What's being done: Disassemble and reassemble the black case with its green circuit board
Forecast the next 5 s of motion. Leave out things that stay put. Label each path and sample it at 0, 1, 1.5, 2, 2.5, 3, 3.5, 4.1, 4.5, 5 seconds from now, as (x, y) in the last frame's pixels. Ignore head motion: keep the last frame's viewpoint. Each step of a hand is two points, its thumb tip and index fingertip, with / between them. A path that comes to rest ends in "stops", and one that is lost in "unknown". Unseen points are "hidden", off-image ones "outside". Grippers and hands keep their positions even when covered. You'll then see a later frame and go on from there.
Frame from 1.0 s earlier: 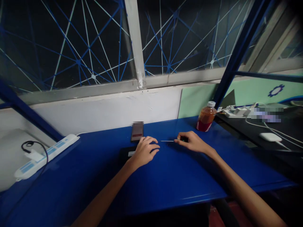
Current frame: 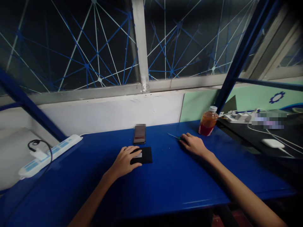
black case half with green circuit board: (140, 155) (155, 151) (149, 153) (146, 154) (147, 156) (147, 160) (147, 161) (146, 160) (147, 161) (147, 164)
left hand: (140, 163)/(143, 150) (157, 160)/(156, 148) (144, 164)/(144, 149) (146, 165)/(142, 150) (148, 168)/(143, 151) (148, 172)/(143, 154) (146, 172)/(141, 155) (145, 169)/(140, 153) (145, 172)/(139, 156) (145, 178)/(138, 158)
right hand: (181, 140)/(182, 140) (179, 141)/(180, 141) (177, 142)/(179, 135) (160, 164)/(157, 147) (157, 168)/(155, 148) (158, 172)/(157, 151) (157, 172)/(156, 151) (156, 170)/(156, 151) (158, 173)/(157, 152) (159, 178)/(157, 154)

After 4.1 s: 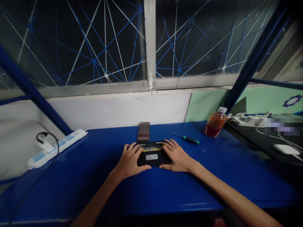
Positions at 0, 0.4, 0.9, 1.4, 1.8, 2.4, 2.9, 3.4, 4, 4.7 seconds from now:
green and black screwdriver: (187, 139) (187, 139) (187, 139) (187, 139) (187, 139) (187, 139) (186, 138) (190, 128) (169, 135) (167, 139)
black case half with green circuit board: (153, 158) (154, 160) (154, 163) (154, 161) (150, 159) (158, 168) (157, 167) (156, 165) stops
left hand: (150, 167)/(145, 151) (149, 170)/(143, 154) (149, 176)/(143, 156) (150, 172)/(143, 156) (147, 166)/(145, 159) (147, 164)/(144, 160) (152, 171)/(148, 154) (157, 175)/(159, 156) (170, 151)/(170, 149) (170, 174)/(169, 154)
right hand: (161, 169)/(161, 149) (163, 172)/(161, 151) (164, 177)/(162, 153) (163, 174)/(163, 155) (166, 154)/(168, 156) (167, 160)/(176, 166) (187, 137)/(193, 136) (190, 127)/(192, 125) (169, 135)/(168, 129) (167, 138)/(165, 132)

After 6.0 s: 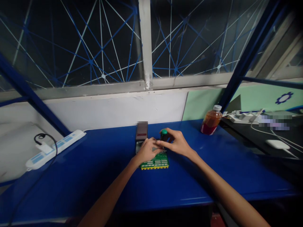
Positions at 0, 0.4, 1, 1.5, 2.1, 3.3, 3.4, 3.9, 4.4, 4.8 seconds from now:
right hand: (158, 142)/(160, 136) (159, 142)/(159, 136) (158, 144)/(158, 139) (158, 143)/(159, 140) (158, 143)/(159, 140) (158, 142)/(159, 139) (158, 142)/(159, 140) (157, 142)/(158, 140) (157, 141)/(161, 142) (160, 137)/(160, 135)

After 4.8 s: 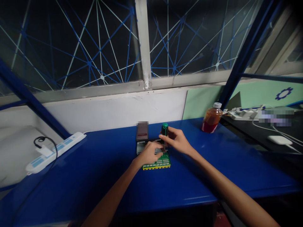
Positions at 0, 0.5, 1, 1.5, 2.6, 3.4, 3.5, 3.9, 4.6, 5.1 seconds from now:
green and black screwdriver: (165, 134) (163, 135) (173, 126) (195, 114) (156, 145) (156, 145) (157, 145) (156, 145) (156, 146) (158, 144)
left hand: (162, 153)/(167, 152) (161, 153)/(166, 152) (166, 150)/(169, 149) (182, 145)/(183, 141) (157, 160)/(158, 159) (158, 161)/(158, 159) (158, 161)/(158, 160) (157, 161)/(155, 161) (158, 161)/(155, 161) (158, 170)/(160, 152)
right hand: (161, 137)/(161, 135) (160, 138)/(160, 137) (169, 128)/(170, 128) (190, 114)/(190, 117) (152, 151)/(156, 147) (153, 153)/(157, 150) (153, 153)/(156, 148) (154, 153)/(153, 142) (152, 154)/(153, 149) (157, 150)/(153, 135)

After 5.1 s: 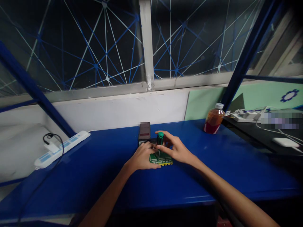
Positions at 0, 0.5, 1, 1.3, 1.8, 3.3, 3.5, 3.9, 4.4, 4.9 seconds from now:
left hand: (159, 168)/(162, 151) (161, 155)/(163, 154) (161, 156)/(164, 155) (161, 156)/(161, 155) (160, 157)/(161, 156) (162, 158)/(161, 156) (162, 157)/(162, 157) (161, 157)/(162, 157) stops
right hand: (158, 147)/(155, 133) (159, 146)/(157, 137) (157, 146)/(156, 139) (156, 149)/(156, 143) (156, 150)/(156, 144) (156, 150)/(155, 146) (156, 149)/(155, 145) (156, 146)/(153, 136) (155, 146)/(154, 140) (157, 146)/(156, 139)

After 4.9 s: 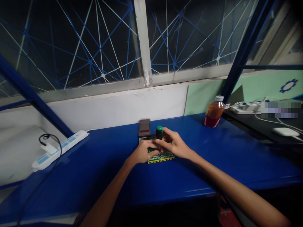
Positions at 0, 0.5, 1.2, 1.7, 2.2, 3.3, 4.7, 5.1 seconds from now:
right hand: (157, 141)/(156, 134) (157, 142)/(155, 135) (156, 145)/(159, 145) (156, 145)/(155, 143) (156, 147)/(160, 147) (156, 149)/(155, 142) (157, 143)/(156, 141) (156, 145)/(155, 140)

